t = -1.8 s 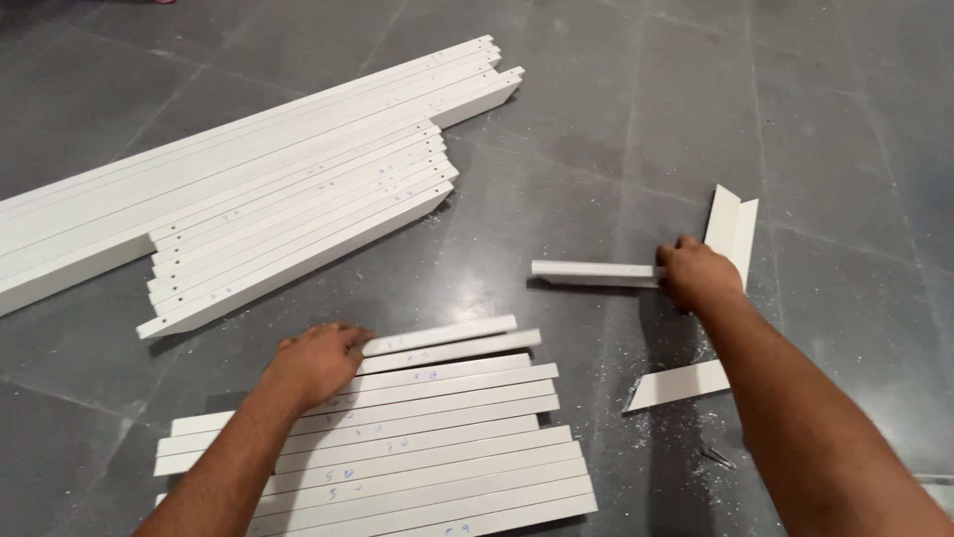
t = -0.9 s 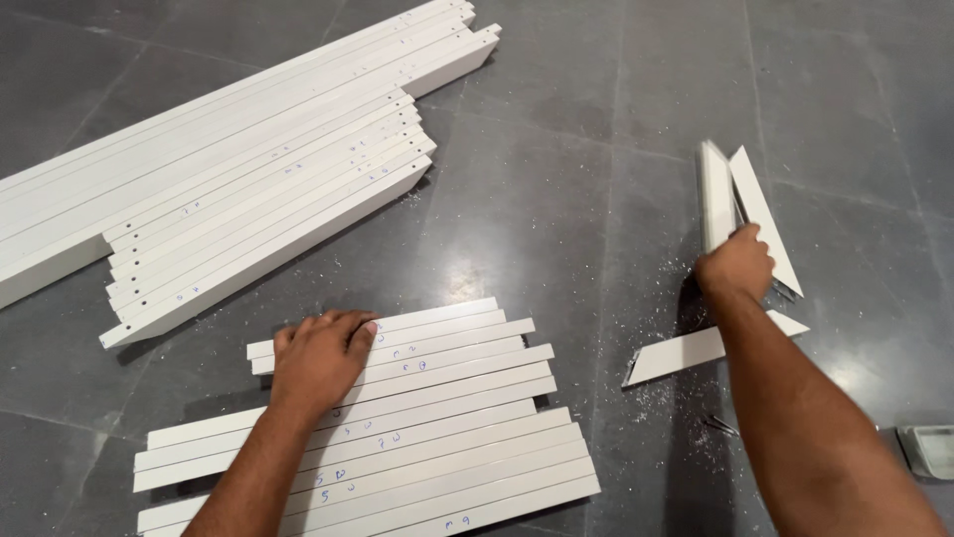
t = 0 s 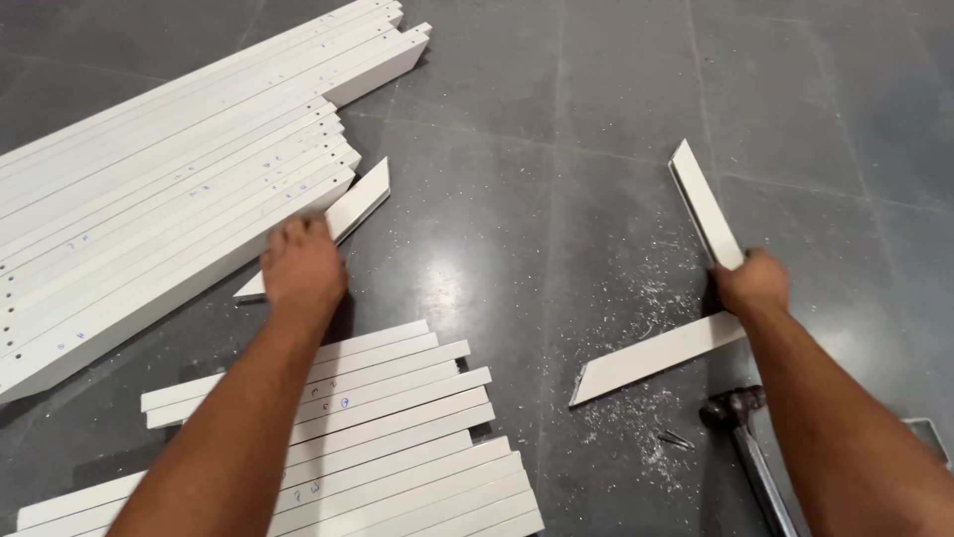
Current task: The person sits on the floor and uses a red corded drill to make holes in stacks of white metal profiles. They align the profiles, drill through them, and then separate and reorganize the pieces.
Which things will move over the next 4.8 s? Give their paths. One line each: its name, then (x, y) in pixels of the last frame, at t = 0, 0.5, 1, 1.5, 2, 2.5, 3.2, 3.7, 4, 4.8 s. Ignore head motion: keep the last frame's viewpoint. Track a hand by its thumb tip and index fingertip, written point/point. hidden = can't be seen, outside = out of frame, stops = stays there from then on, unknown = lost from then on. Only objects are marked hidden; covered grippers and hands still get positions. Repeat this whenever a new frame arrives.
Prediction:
short white metal profile: (325, 231) (335, 318) (348, 351) (348, 343) (449, 344) stops
short white metal profile: (708, 213) (511, 216) (349, 294) (357, 325) (350, 324) (448, 335) stops
short white metal profile: (663, 352) (663, 352) (663, 352) (663, 352) (502, 251) (372, 316) (407, 337) (462, 316) stops
stack of white metal profiles: (328, 485) (328, 485) (328, 485) (328, 485) (328, 485) (328, 485) outside outside outside outside
left hand: (329, 256)/(316, 218) (295, 335)/(300, 297) (281, 366)/(299, 343) (306, 337)/(303, 325) (308, 340)/(297, 325) (317, 355)/(286, 308) outside/(469, 523) outside/(319, 458) (174, 510)/(142, 513) (275, 521)/(260, 510)
right hand: (708, 264)/(745, 250) (577, 264)/(581, 234) (458, 288)/(427, 272) (615, 338)/(582, 303) (532, 270)/(525, 235) (352, 324)/(350, 296) (410, 368)/(429, 318) (689, 424)/(648, 390) (659, 463)/(628, 446) (610, 506)/(615, 491)

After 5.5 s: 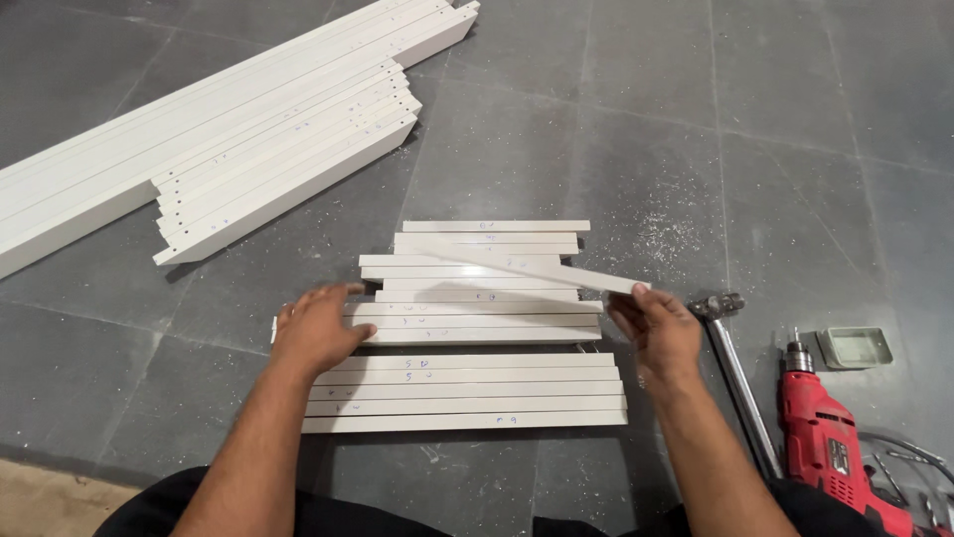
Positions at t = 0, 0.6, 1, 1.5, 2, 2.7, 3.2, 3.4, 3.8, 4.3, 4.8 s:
short white metal profile: (486, 248) (486, 248) (486, 248) (486, 248) (486, 248) (486, 248) (486, 248) (486, 248) (486, 248) (480, 254) (466, 252)
short white metal profile: (486, 237) (486, 237) (486, 237) (486, 237) (486, 237) (486, 237) (486, 237) (486, 237) (486, 237) (479, 241) (464, 239)
short white metal profile: (495, 225) (495, 225) (495, 225) (495, 225) (495, 225) (495, 225) (495, 225) (495, 225) (495, 225) (474, 231) (461, 229)
short white metal profile: (537, 270) (596, 227) (596, 236) (559, 244) (499, 271) (483, 281) (477, 281) (469, 283) stops
short white metal profile: (480, 283) (480, 283) (490, 285) (485, 288) (487, 291) (486, 296) (472, 294) (471, 295) (465, 291) (467, 304) (467, 299)
left hand: (372, 332)/(356, 292) (371, 338)/(360, 315) (386, 289)/(377, 293) (387, 297)/(380, 302) (389, 300)/(380, 305) (377, 300)/(371, 301) (364, 271)/(362, 283) (371, 281)/(365, 291) (375, 267)/(356, 266) (367, 225)/(375, 222) (364, 229)/(371, 226)
right hand: (639, 290)/(637, 292) (698, 287)/(682, 285) (698, 290)/(686, 289) (665, 275)/(655, 276) (599, 257)/(599, 261) (583, 270)/(586, 274) (578, 278)/(585, 285) (567, 283)/(576, 288) (570, 271)/(569, 268) (575, 217)/(562, 220) (559, 215)/(557, 214)

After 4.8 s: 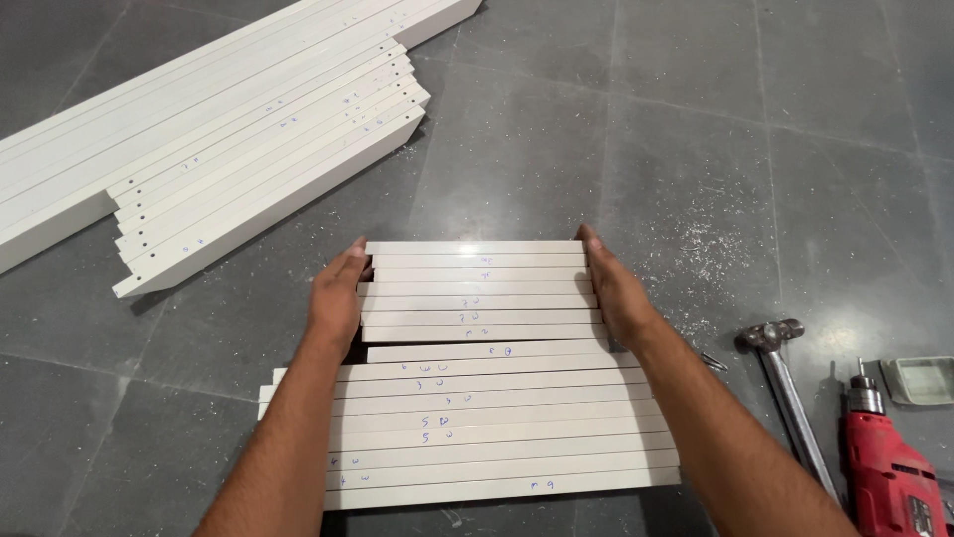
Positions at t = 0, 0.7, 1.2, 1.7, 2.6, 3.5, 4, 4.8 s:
short white metal profile: (474, 288) (471, 287) (471, 288) (479, 289) (492, 278) stops
short white metal profile: (479, 318) (473, 315) (476, 316) (482, 318) (495, 307) stops
short white metal profile: (481, 333) (476, 329) (478, 330) (484, 332) (496, 320) stops
stack of white metal profiles: (470, 428) (470, 428) (470, 428) (470, 428) (463, 432) (462, 430) (460, 426) (466, 407)
left hand: (360, 250)/(368, 243) (356, 253)/(364, 250) (358, 258)/(355, 249) (357, 259)/(373, 254) (265, 334)/(244, 346) (274, 357)/(272, 373) (270, 356)/(265, 372) (670, 503)/(637, 443)
right hand: (595, 241)/(586, 232) (595, 234)/(586, 226) (696, 291)/(661, 273) (706, 314)/(668, 294) (704, 379)/(667, 350) (690, 381)/(656, 353) (688, 378)/(650, 351) (879, 508)/(766, 414)

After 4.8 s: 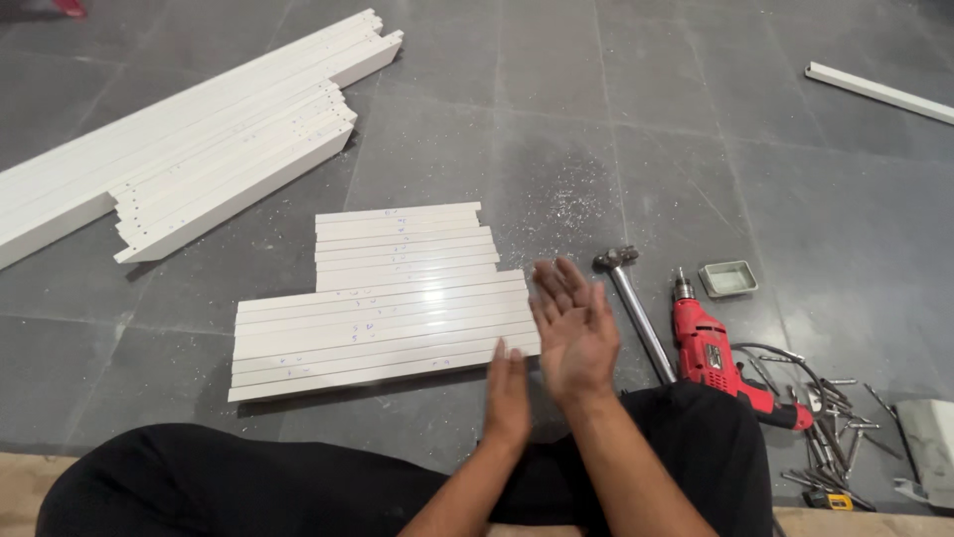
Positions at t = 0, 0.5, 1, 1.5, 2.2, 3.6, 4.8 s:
red corded drill: (707, 352) (707, 352) (707, 352) (707, 352) (707, 352) (707, 323) (615, 312)
left hand: (504, 343)/(501, 333) (519, 330)/(494, 281) (472, 367)/(464, 305) (474, 363)/(463, 302) (470, 364)/(463, 303) (468, 368)/(462, 304) (471, 368)/(469, 301)
right hand: (585, 291)/(544, 267) (544, 287)/(509, 288) (533, 336)/(538, 339) (540, 340)/(540, 343) (550, 333)/(541, 341) (693, 370)/(716, 312) (610, 332)/(594, 283)

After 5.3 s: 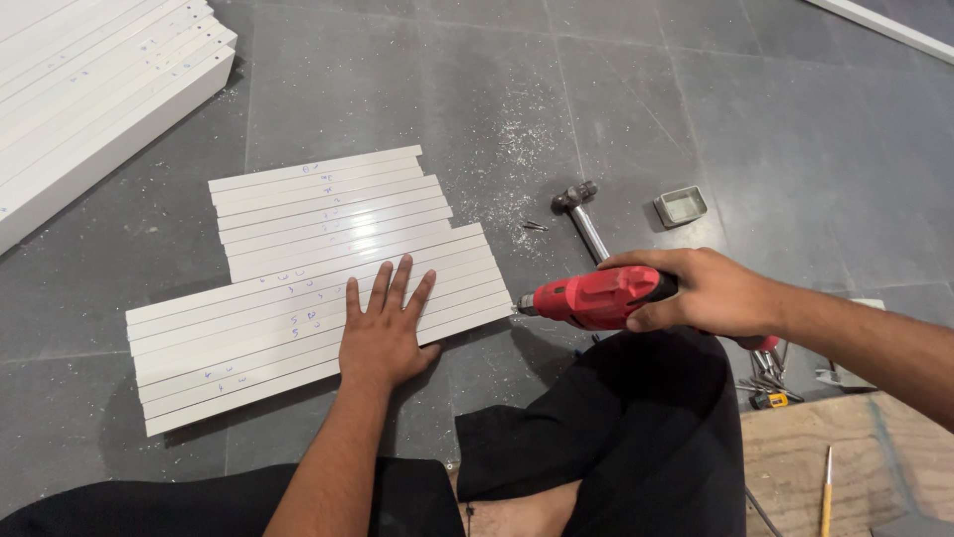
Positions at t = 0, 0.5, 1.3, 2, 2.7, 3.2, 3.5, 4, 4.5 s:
red corded drill: (614, 297) (616, 295) (608, 282) (584, 282) (590, 279) (594, 271) (583, 265) (577, 271) (586, 276)
left hand: (439, 350)/(431, 272) (443, 350)/(435, 274) (446, 347)/(438, 268) (453, 346)/(449, 271) stops
right hand: (631, 329)/(598, 268) (632, 325)/(604, 266) (572, 277)/(585, 269) (604, 319)/(579, 256) (611, 318)/(588, 260) (618, 305)/(585, 244) (598, 302)/(578, 245) (601, 308)/(584, 250) (613, 317)/(592, 255)

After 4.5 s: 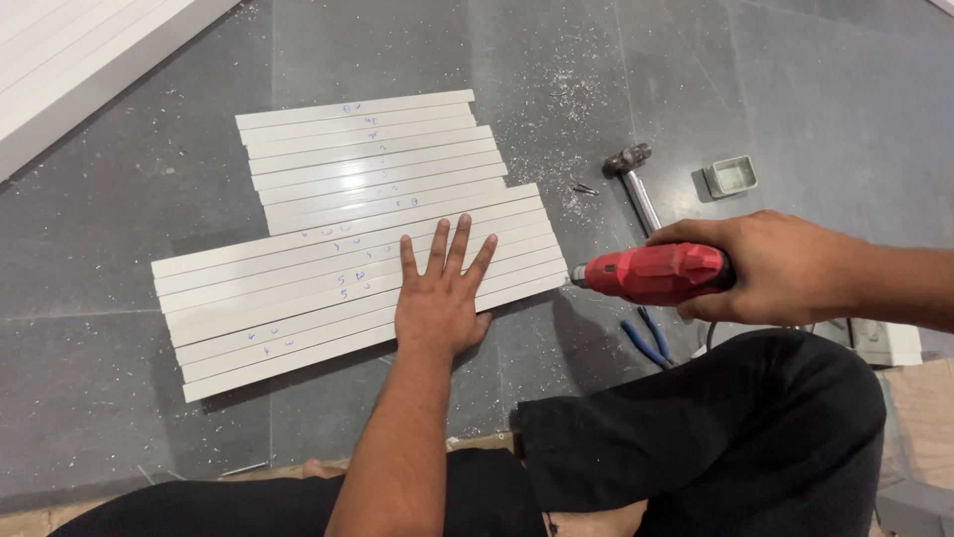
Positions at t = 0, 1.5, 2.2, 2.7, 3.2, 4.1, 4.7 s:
red corded drill: (666, 273) (646, 260) (646, 268) (664, 292) (674, 299) (679, 286) (662, 275)
right hand: (686, 319)/(662, 246) (672, 304)/(639, 236) (686, 304)/(639, 246) (689, 300)/(662, 271) (701, 315)/(655, 270) (714, 306)/(655, 264) (709, 303)/(640, 264)

